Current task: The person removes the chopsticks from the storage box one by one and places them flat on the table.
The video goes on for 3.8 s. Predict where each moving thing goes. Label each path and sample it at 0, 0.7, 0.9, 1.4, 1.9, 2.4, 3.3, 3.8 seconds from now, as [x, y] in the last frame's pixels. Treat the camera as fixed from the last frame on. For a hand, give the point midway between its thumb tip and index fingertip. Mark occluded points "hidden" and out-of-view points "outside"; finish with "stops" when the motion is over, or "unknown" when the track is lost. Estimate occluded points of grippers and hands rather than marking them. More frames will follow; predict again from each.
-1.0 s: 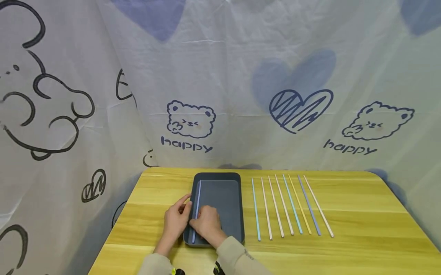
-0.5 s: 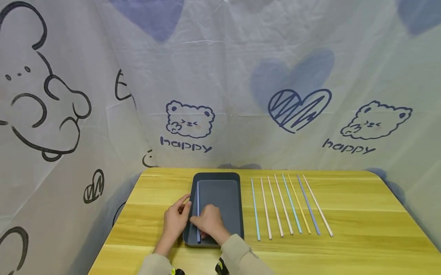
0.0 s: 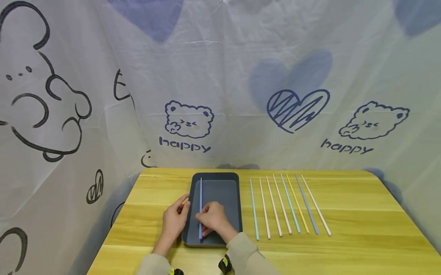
purple-blue chopstick: [201, 207] [221, 193] [229, 191] [251, 188] [271, 190] [289, 190] [322, 202] [323, 204]
right hand: [200, 213] [219, 198] [227, 195] [247, 193] [266, 193] [284, 193] [316, 201] [316, 205]

